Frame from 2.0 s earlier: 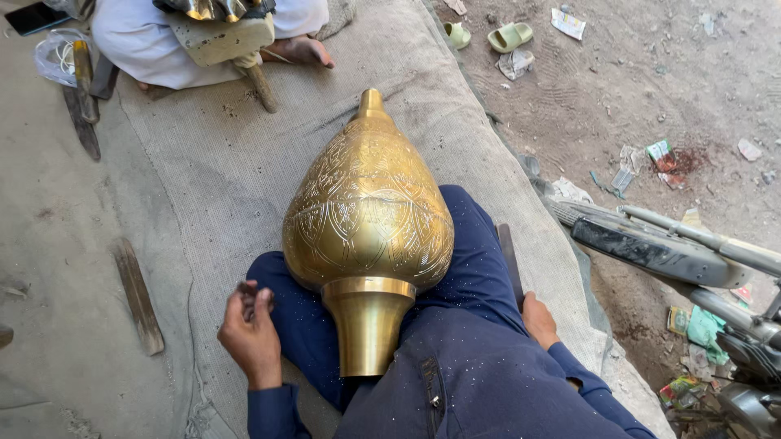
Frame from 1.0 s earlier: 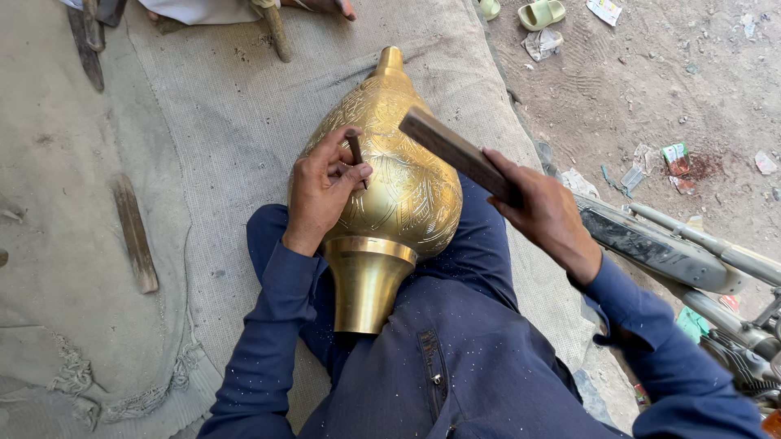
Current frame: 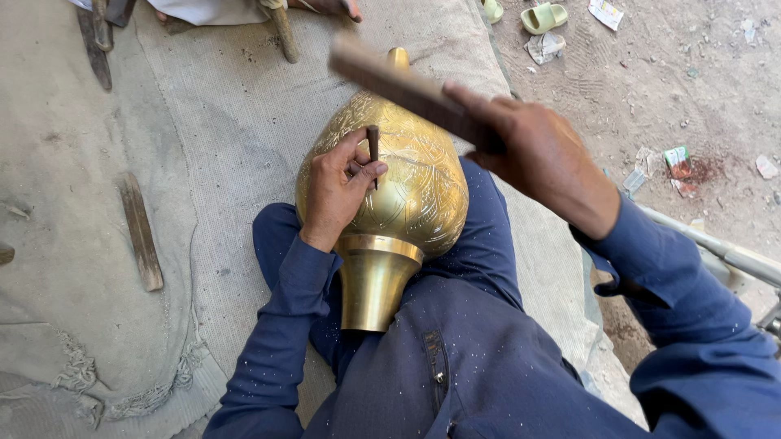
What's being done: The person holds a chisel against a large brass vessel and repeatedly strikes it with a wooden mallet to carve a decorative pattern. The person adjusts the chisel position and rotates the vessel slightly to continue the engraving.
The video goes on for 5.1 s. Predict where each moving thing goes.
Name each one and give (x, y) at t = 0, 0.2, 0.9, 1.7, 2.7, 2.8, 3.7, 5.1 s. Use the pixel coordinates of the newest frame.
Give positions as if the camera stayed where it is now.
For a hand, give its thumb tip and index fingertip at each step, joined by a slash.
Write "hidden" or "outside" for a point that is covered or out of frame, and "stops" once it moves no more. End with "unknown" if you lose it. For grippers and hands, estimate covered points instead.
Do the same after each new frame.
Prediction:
small metal chisel: (373, 155) (374, 158) (374, 162) (374, 170) (370, 173) (369, 173) (368, 183) hidden
flat wooden mallet stick: (433, 105) (429, 110) (419, 108) (450, 146) (432, 141) (433, 152) (411, 151) (418, 183)
left hand: (385, 166)/(377, 132) (386, 164)/(374, 128) (385, 172)/(373, 138) (385, 174)/(370, 141) (384, 181)/(365, 150) (384, 186)/(367, 158) (382, 190)/(361, 166) (380, 202)/(362, 186)
right hand: (466, 157)/(445, 85) (467, 165)/(442, 96) (457, 171)/(437, 96) (462, 184)/(434, 116) (455, 184)/(430, 115) (453, 190)/(428, 113) (449, 208)/(424, 131) (459, 227)/(441, 155)

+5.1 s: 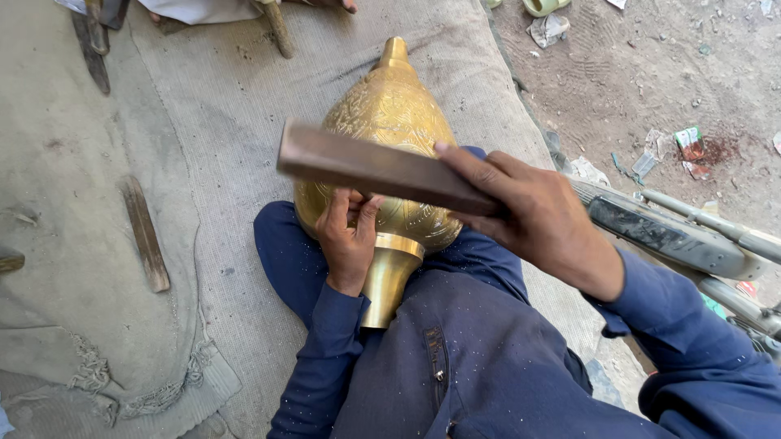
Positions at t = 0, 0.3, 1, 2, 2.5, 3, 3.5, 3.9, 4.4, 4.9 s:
small metal chisel: hidden (342, 188) (397, 157) (405, 163) (407, 166) (410, 169) (413, 172) (415, 177) stops
flat wooden mallet stick: (415, 177) (447, 184) (493, 177) (514, 171) (513, 171) (524, 175) (509, 200) (529, 198) (547, 212) (534, 217)
left hand: (380, 197)/(361, 181) (363, 191)/(345, 174) (403, 170)/(401, 132) (407, 180)/(412, 142) (408, 184)/(414, 145) (410, 188)/(418, 147) (412, 191)/(420, 154) (412, 196)/(421, 158) (413, 197)/(425, 160) (413, 201)/(427, 166)
right hand: (459, 220)/(436, 147) (481, 229)/(476, 156) (483, 218)/(502, 159) (497, 216)/(515, 154) (501, 226)/(519, 169) (503, 230)/(532, 170) (501, 242)/(537, 184) (498, 248)/(532, 201) (494, 246)/(516, 234) (490, 252)/(511, 240)

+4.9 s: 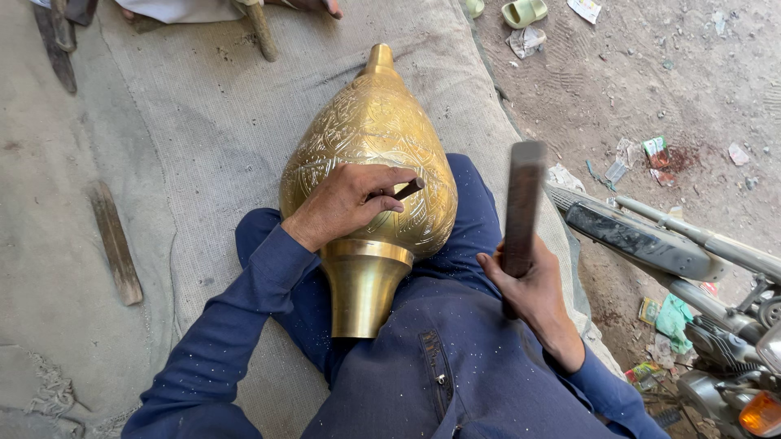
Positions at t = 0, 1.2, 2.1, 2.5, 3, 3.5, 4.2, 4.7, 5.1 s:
small metal chisel: (406, 190) (400, 208) (391, 158) (393, 158) (396, 165) (397, 166) (399, 170) stops
flat wooden mallet stick: (520, 223) (472, 236) (465, 197) (508, 146) (499, 147) (476, 176) (479, 188) (480, 191) (507, 184)
left hand: (402, 209)/(417, 173) (393, 218)/(416, 191) (397, 173)/(396, 134) (397, 174)/(399, 133) (398, 182)/(405, 142) (399, 183)/(404, 144) (399, 187)/(408, 149) (399, 193)/(408, 154) (399, 195)/(408, 158)
right hand: (478, 259)/(498, 246) (472, 262)/(495, 247) (471, 231)/(484, 173) (487, 193)/(503, 128) (488, 205)/(507, 139) (488, 214)/(503, 153) (486, 225)/(508, 167) (490, 234)/(501, 177) (487, 231)/(518, 176)

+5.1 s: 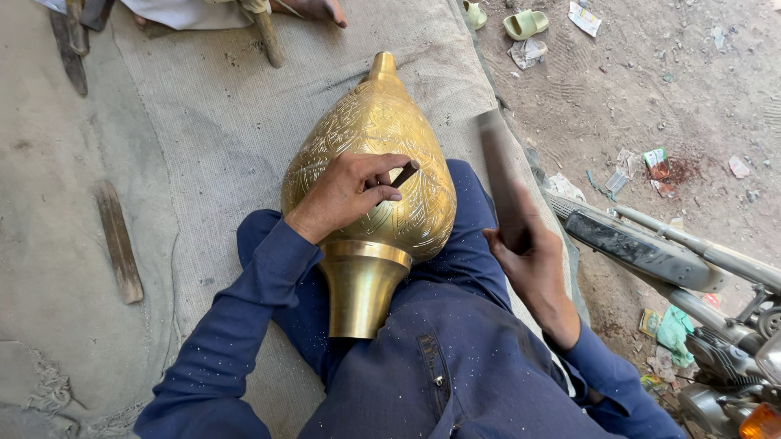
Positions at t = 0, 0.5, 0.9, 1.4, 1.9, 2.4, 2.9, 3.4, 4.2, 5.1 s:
small metal chisel: (400, 178) (402, 180) (396, 184) (404, 184) (404, 188) (357, 158) (363, 150) (366, 156) (366, 159) (368, 165)
flat wooden mallet stick: (505, 189) (493, 201) (513, 203) (511, 206) (525, 220) (460, 196) (465, 130) (462, 126) (438, 115) (459, 138)
left hand: (398, 198)/(408, 161) (398, 201)/(411, 163) (395, 201)/(404, 166) (399, 203)/(412, 165) (396, 208)/(412, 174) (368, 163)/(354, 134) (375, 160)/(361, 120) (379, 163)/(366, 128) (379, 167)/(364, 134) (380, 171)/(365, 139)
right hand: (486, 236)/(516, 181) (485, 242)/(517, 188) (487, 243)/(528, 192) (483, 250)/(514, 198) (483, 248)/(517, 203) (470, 233)/(476, 179) (458, 149)/(446, 85) (451, 156)/(419, 96) (436, 156)/(413, 83) (445, 172)/(417, 106)

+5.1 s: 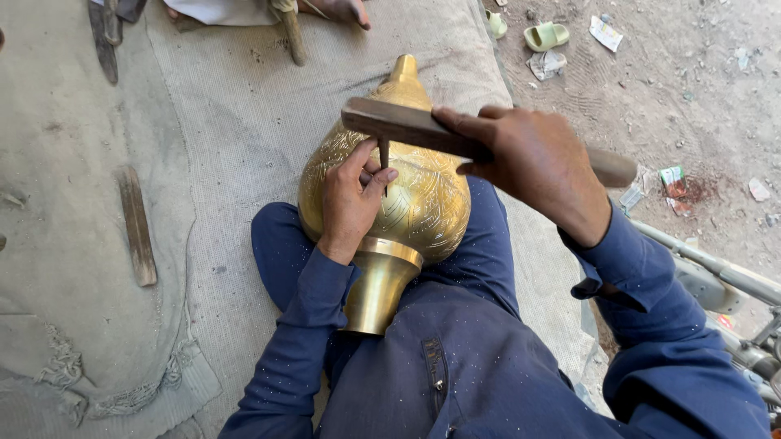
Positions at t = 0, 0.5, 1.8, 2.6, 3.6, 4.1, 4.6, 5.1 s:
small metal chisel: (384, 163) (385, 166) (383, 169) (380, 171) (374, 179) (342, 173) (362, 169) (364, 167)
flat wooden mallet stick: (476, 140) (478, 144) (482, 152) (473, 148) (491, 165) (470, 205) (470, 184) (438, 96)
left hand: (395, 170)/(382, 137) (396, 172)/(384, 139) (395, 177)/(381, 146) (394, 180)/(377, 150) (386, 189)/(369, 161) (358, 173)/(342, 160) (376, 170)/(350, 148) (381, 168)/(352, 147)
right hand: (461, 174)/(437, 107) (465, 178)/(441, 110) (475, 190)/(451, 121) (470, 185)/(451, 111) (489, 204)/(466, 135) (467, 242)/(481, 198) (476, 223)/(483, 166) (458, 148)/(448, 76)

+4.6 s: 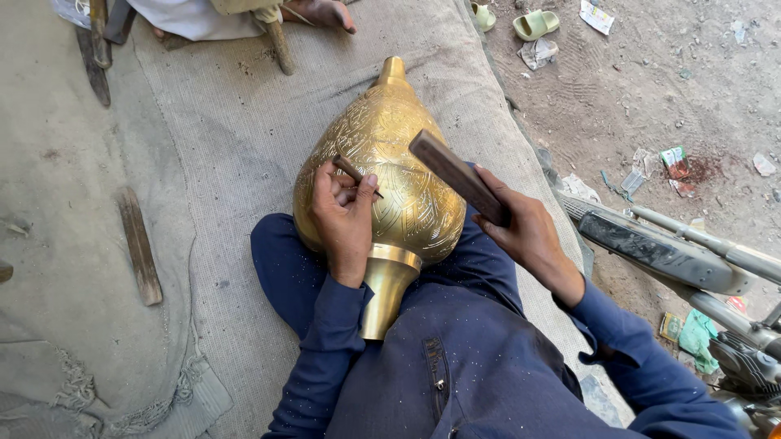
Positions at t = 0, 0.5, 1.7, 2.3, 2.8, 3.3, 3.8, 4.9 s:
small metal chisel: (356, 176) (358, 174) (417, 172) (389, 158) (369, 164) (381, 160) (374, 162) (358, 173)
flat wooden mallet stick: (466, 183) (425, 100) (531, 202) (516, 143) (495, 133) (466, 149) (446, 84) (492, 108)
left hand: (370, 176)/(343, 156) (375, 174)/(345, 155) (410, 191)/(429, 156) (399, 172)/(392, 135) (383, 172)/(363, 149) (392, 171)/(383, 133) (388, 171)/(371, 135) (373, 173)/(340, 154)
right hand: (475, 222)/(478, 164) (449, 150)/(433, 79) (499, 230)/(530, 177) (491, 166)/(476, 100) (465, 160)/(433, 101) (483, 185)/(468, 131) (470, 135)/(441, 75) (454, 128)/(400, 90)

